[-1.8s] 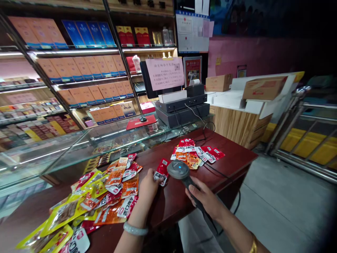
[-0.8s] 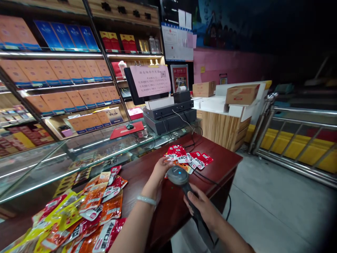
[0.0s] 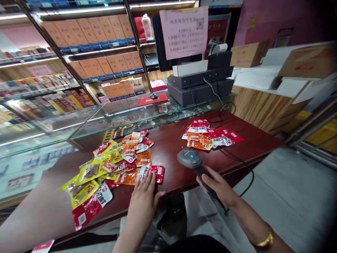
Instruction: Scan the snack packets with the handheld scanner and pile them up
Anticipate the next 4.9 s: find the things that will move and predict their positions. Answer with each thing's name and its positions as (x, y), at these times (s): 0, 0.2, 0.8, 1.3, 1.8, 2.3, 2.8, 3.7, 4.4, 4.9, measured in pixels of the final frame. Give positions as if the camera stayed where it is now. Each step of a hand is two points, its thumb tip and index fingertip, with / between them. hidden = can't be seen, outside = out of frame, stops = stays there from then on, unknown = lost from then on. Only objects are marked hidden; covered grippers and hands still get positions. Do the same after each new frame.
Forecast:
gray handheld barcode scanner: (194, 163) (189, 173) (188, 173) (194, 161) (190, 133) (162, 126) (163, 126) (176, 125) (185, 137) (181, 139)
red snack packet: (153, 174) (162, 168) (166, 162) (171, 151) (182, 122) (182, 122) (182, 122) (182, 122) (182, 122) hidden
red snack packet: hidden hidden hidden hidden hidden (142, 133) (147, 131) (159, 126) (170, 128) (181, 124)
left hand: (160, 190)/(158, 175) (162, 179)/(164, 168) (168, 169)/(160, 160) (170, 152)/(165, 146) unknown
right hand: (202, 174)/(194, 169) (198, 183)/(190, 178) (198, 184)/(189, 180) (203, 171)/(193, 167) (194, 136)/(193, 143) (158, 122)/(163, 130) (162, 124)/(165, 131) (181, 127)/(180, 134) (187, 143)/(184, 147) (184, 145)/(183, 149)

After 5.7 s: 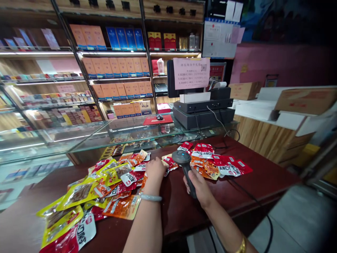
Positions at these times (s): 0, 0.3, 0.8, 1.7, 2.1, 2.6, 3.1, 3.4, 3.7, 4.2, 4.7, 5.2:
orange snack packet: (167, 161) (166, 163) (168, 161) (170, 159) (170, 159) (173, 154) (179, 164) (179, 164) (179, 164) (179, 164) hidden hidden
red snack packet: (171, 165) (171, 162) (169, 151) (154, 158) (154, 158) (154, 158) (154, 158) (155, 159) (164, 156) (168, 149) (173, 149) (176, 148)

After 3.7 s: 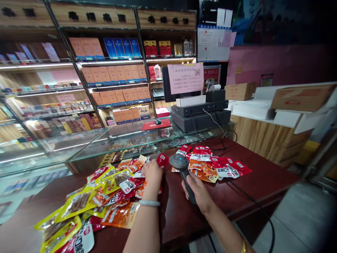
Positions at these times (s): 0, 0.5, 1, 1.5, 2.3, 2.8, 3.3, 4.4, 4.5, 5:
gray handheld barcode scanner: (182, 167) (182, 167) (184, 166) (184, 166) (173, 180) (179, 185) (185, 184) (195, 182) (192, 183) (186, 188)
red snack packet: (162, 161) (166, 154) (170, 153) (173, 152) (186, 154) stops
orange snack packet: hidden (146, 188) (146, 188) (146, 188) (159, 193) (162, 193) (166, 187) (183, 165) stops
orange snack packet: hidden hidden hidden hidden hidden hidden hidden (158, 186) (158, 186) (164, 180)
left hand: (161, 166)/(156, 164) (160, 155)/(158, 155) (170, 161)/(167, 156) (175, 164)/(174, 156) (157, 189)/(147, 186) (160, 194)/(152, 191) (158, 185)/(156, 189) (155, 187)/(151, 177) (154, 192)/(147, 184) (166, 188)/(157, 182)
right hand: (186, 175)/(184, 182) (188, 176)/(184, 181) (189, 175)/(187, 183) (189, 175)/(186, 180) (179, 187)/(176, 190) (185, 194)/(180, 197) (194, 196)/(187, 198) (202, 192)/(193, 192) (199, 194)/(191, 195) (195, 201)/(189, 203)

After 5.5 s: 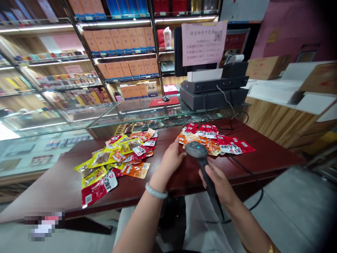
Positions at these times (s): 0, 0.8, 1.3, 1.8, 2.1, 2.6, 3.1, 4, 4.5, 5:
gray handheld barcode scanner: (200, 155) (190, 175) (190, 169) (200, 165) (199, 167) (185, 167) (185, 168) (198, 166) (187, 167) (188, 169)
orange snack packet: (136, 170) (158, 170) (169, 156) (196, 130) (189, 137) stops
red snack packet: hidden (144, 150) (144, 150) (144, 150) (144, 150) (158, 154) (164, 162) (194, 139) stops
orange snack packet: hidden hidden hidden hidden hidden hidden hidden hidden (156, 153) (160, 160)
left hand: (184, 154)/(181, 138) (151, 178)/(147, 167) (168, 168)/(163, 164) (187, 154)/(185, 145) (174, 157)/(169, 143) (159, 166)/(158, 156) (162, 171)/(157, 163) (185, 151)/(181, 137) (167, 172)/(163, 158) (152, 164)/(146, 155)
right hand: (205, 165)/(202, 171) (198, 187)/(190, 183) (200, 180)/(190, 181) (209, 175)/(200, 170) (207, 177)/(201, 174) (192, 177)/(186, 173) (192, 177)/(185, 173) (207, 178)/(198, 172) (195, 179)/(188, 173) (195, 180)/(188, 175)

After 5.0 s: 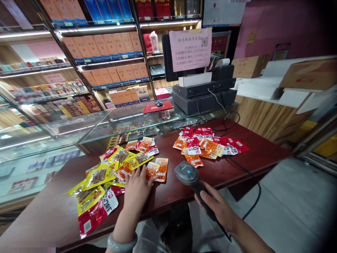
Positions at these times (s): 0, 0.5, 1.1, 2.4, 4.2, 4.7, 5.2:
gray handheld barcode scanner: (191, 178) (190, 178) (186, 181) (200, 167) (202, 168) (188, 174) (188, 177)
orange snack packet: (161, 170) (161, 170) (161, 170) (193, 139) hidden hidden hidden
orange snack packet: (152, 171) (157, 169) (157, 169) (157, 169) (197, 140) (192, 143) (192, 143)
red snack packet: (141, 178) (142, 179) (145, 168) (148, 167) (148, 167) (150, 168) (160, 175)
left hand: (154, 176)/(145, 167) (143, 187)/(138, 177) (151, 181)/(143, 177) (196, 147)/(189, 144) (190, 151)/(186, 142) (158, 180)/(151, 169) (159, 182)/(155, 169)
right hand: (200, 189)/(192, 184) (200, 191)/(191, 184) (195, 193)/(186, 186) (210, 180)/(199, 173) (210, 179)/(200, 175) (197, 185)/(189, 179) (196, 188)/(189, 180)

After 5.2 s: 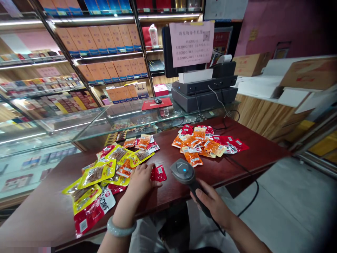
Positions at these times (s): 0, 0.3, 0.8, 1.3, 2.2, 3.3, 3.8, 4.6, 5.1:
gray handheld barcode scanner: (187, 176) (186, 178) (189, 176) (201, 168) (190, 173) (190, 172) (199, 169) (194, 171) (192, 172)
red snack packet: (158, 174) (158, 171) (165, 164) (196, 137) (201, 135) (201, 135) (201, 135) hidden hidden
red snack packet: hidden hidden hidden hidden (162, 159) (172, 160) (184, 146) (196, 144) (196, 144)
left hand: (157, 181)/(153, 168) (160, 170)/(154, 166) (167, 160)/(162, 159) (191, 139)/(184, 130) (164, 169)/(162, 167) (169, 170)/(163, 167) (181, 154)/(174, 151) (154, 164)/(145, 154) (140, 156)/(136, 152)
right hand: (196, 188)/(188, 180) (197, 191)/(187, 183) (200, 189)/(190, 180) (214, 181)/(203, 173) (199, 186)/(190, 178) (202, 186)/(191, 178) (213, 182)/(198, 175) (204, 183)/(195, 176) (201, 185)/(192, 176)

